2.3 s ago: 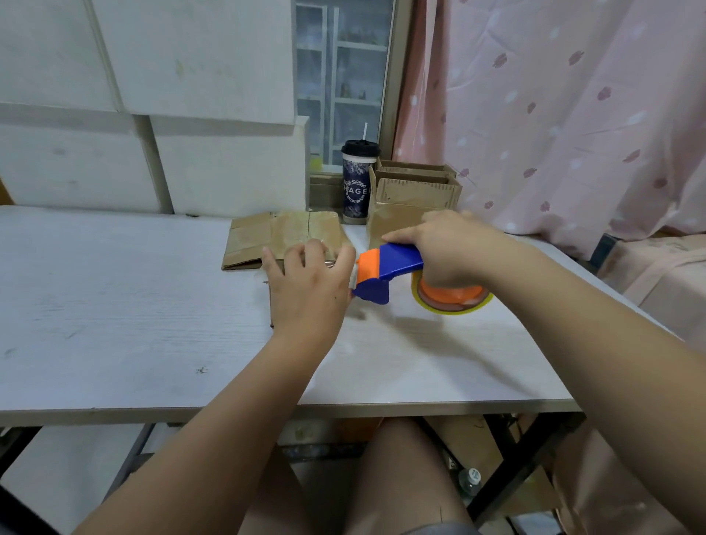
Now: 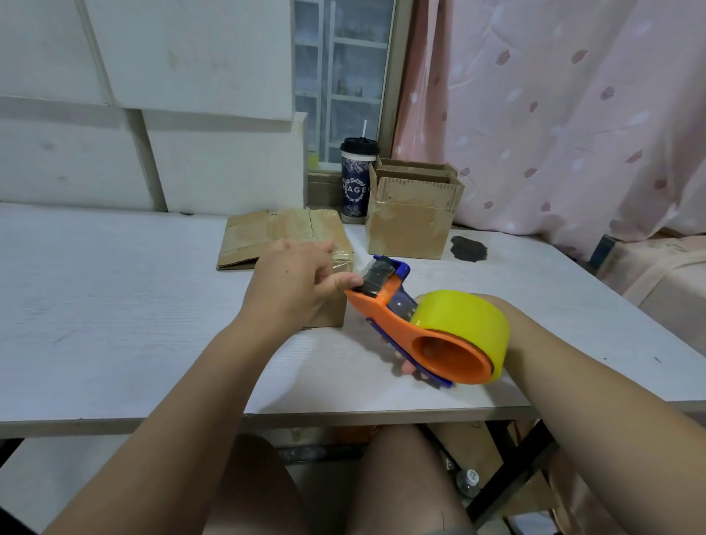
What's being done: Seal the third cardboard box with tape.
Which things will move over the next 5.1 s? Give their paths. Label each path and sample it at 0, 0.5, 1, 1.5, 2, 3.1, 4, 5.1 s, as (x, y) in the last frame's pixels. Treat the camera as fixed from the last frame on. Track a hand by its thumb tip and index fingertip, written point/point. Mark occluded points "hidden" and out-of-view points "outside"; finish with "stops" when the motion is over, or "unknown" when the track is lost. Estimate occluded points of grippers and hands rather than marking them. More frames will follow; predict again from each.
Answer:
blue and orange tape dispenser with yellow tape: hidden hidden (442, 299) (435, 282) (421, 287) (429, 282) stops
small brown cardboard box: (328, 300) (334, 290) (333, 292) (335, 292) (334, 293) (337, 289) (316, 274) (313, 276)
left hand: (360, 278)/(320, 290) (341, 277)/(344, 239) (323, 288)/(333, 257) (317, 284)/(332, 256) (319, 279)/(332, 256) (317, 277)/(331, 257) (266, 269)/(284, 241) (292, 273)/(304, 241)

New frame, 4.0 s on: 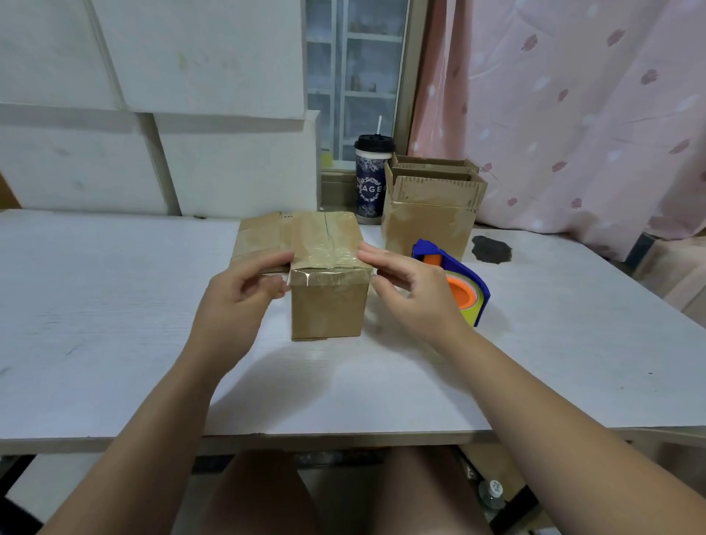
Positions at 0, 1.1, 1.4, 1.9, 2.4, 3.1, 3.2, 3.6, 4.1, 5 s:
small brown cardboard box: (329, 282) (326, 284) (326, 284) (326, 289) (327, 287) (326, 287) (326, 285) (327, 280) (314, 218) (358, 213)
left hand: (277, 278)/(295, 249) (303, 282)/(316, 247) (308, 278)/(319, 252) (328, 262)/(330, 236) (334, 277)/(331, 250) (318, 267)/(331, 248) (317, 272)/(322, 235) (312, 263)/(310, 232) (253, 208)/(256, 205) (265, 194)/(283, 205)
right hand: (378, 279)/(357, 252) (344, 280)/(352, 264) (339, 293)/(342, 258) (339, 270)/(331, 246) (338, 273)/(334, 249) (356, 267)/(341, 248) (356, 268)/(345, 245) (363, 249)/(334, 257) (327, 310)/(316, 206) (390, 220)/(429, 177)

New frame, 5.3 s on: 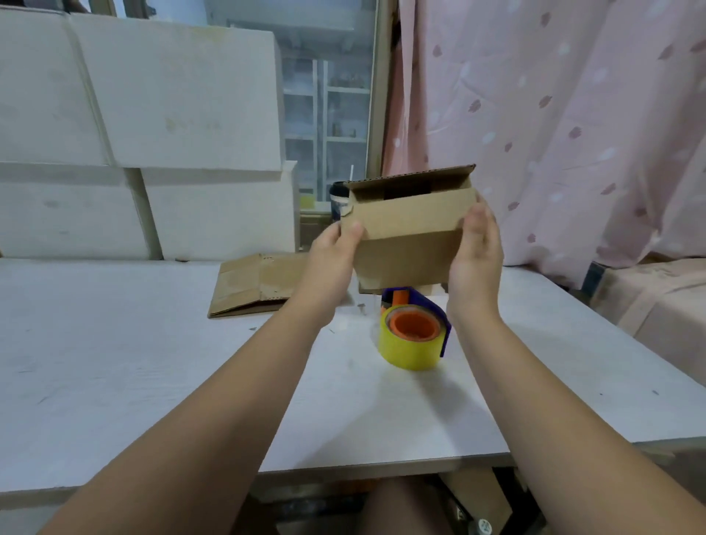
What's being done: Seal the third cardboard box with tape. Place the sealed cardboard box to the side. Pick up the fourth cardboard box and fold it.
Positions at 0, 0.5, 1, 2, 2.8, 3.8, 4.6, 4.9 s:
small brown cardboard box: (408, 232) (498, 266) (469, 279) stops
brown cardboard box with printed flaps: (261, 283) (261, 283) (261, 283) (280, 282) (282, 256) (296, 309) (298, 321) (298, 318)
left hand: (358, 220)/(372, 228) (463, 237)/(455, 254) (443, 253)/(418, 247) (241, 283)/(205, 275) (261, 267)/(214, 242) (231, 240)/(262, 252) (239, 256)/(260, 242) (228, 254)/(259, 247)
right hand: (477, 205)/(471, 193) (560, 242)/(557, 238) (503, 262)/(523, 258) (319, 287)/(317, 271) (291, 279)/(318, 259) (332, 252)/(320, 241) (346, 255)/(321, 252) (344, 249)/(320, 257)

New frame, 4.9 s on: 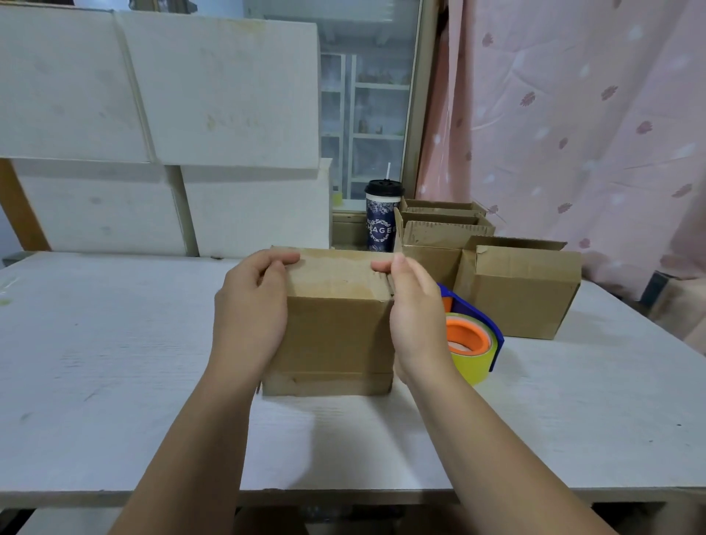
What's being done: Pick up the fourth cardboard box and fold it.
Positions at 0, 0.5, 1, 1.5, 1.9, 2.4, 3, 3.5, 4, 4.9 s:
brown cardboard box with printed flaps: (334, 323) (318, 279) (311, 280) (316, 322) (322, 334) (326, 334) (333, 330) (327, 328) (325, 330) (338, 332)
left hand: (271, 257)/(303, 251) (216, 259)/(245, 264) (254, 291)/(246, 288) (262, 357)/(278, 330) (237, 293)/(247, 265) (291, 309)/(279, 306) (297, 316)/(286, 317) (298, 321)/(278, 320) (294, 300)/(270, 286) (292, 302)/(300, 301)
right hand: (394, 255)/(367, 263) (332, 303)/(337, 308) (329, 295)/(373, 265) (339, 377)/(359, 297) (356, 389)/(350, 320) (360, 303)/(367, 280) (367, 292)/(357, 260) (401, 256)/(373, 282) (364, 309)/(359, 295) (377, 309)/(391, 291)

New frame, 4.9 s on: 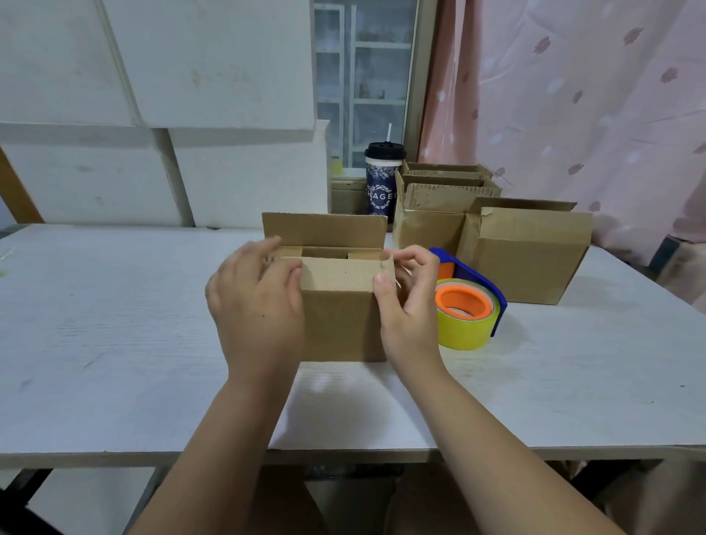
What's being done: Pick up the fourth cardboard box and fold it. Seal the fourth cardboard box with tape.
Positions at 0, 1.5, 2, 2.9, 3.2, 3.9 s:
blue and orange tape dispenser with yellow tape: (467, 302) (467, 302) (459, 302) (401, 180) (354, 193) (309, 198)
brown cardboard box with printed flaps: (334, 296) (321, 297) (323, 300) (335, 303) (314, 308) (314, 308)
left hand: (287, 266)/(296, 266) (376, 266)/(358, 250) (373, 267)/(353, 257) (312, 248)/(316, 190) (298, 187)/(321, 207) (257, 179)/(267, 181)
right hand: (376, 273)/(390, 254) (422, 253)/(394, 240) (476, 308)/(481, 291) (398, 190)/(399, 190) (360, 209)/(368, 188) (318, 241)/(353, 156)

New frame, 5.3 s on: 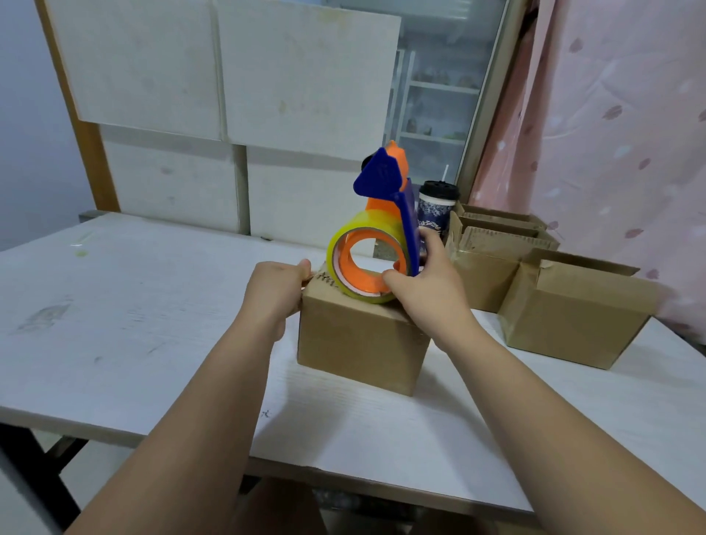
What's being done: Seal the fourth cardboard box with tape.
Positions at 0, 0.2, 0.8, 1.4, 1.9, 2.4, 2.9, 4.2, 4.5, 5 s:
blue and orange tape dispenser with yellow tape: (375, 232) (371, 231) (373, 228) (371, 232) (372, 230) (372, 231) (375, 230) (418, 251) (445, 245) (454, 252)
brown cardboard box with printed flaps: (362, 336) (360, 336) (361, 336) (361, 337) (359, 337) (363, 337) (368, 338) (387, 336) (390, 338) (394, 338)
left hand: (305, 263)/(311, 282) (307, 264)/(312, 287) (304, 257)/(320, 281) (306, 296)/(312, 278) (298, 277)/(320, 264) (326, 263)/(332, 260) (330, 278)/(336, 276) (392, 305)/(358, 257) (397, 314)/(361, 263) (398, 315)/(361, 265)
right hand: (384, 270)/(401, 229) (382, 272)/(394, 246) (379, 252)/(397, 230) (384, 271)/(396, 232) (382, 271)/(397, 232) (378, 257)/(398, 221) (381, 260)/(407, 223) (457, 255)/(435, 214) (451, 279)/(461, 246) (493, 265)/(474, 229)

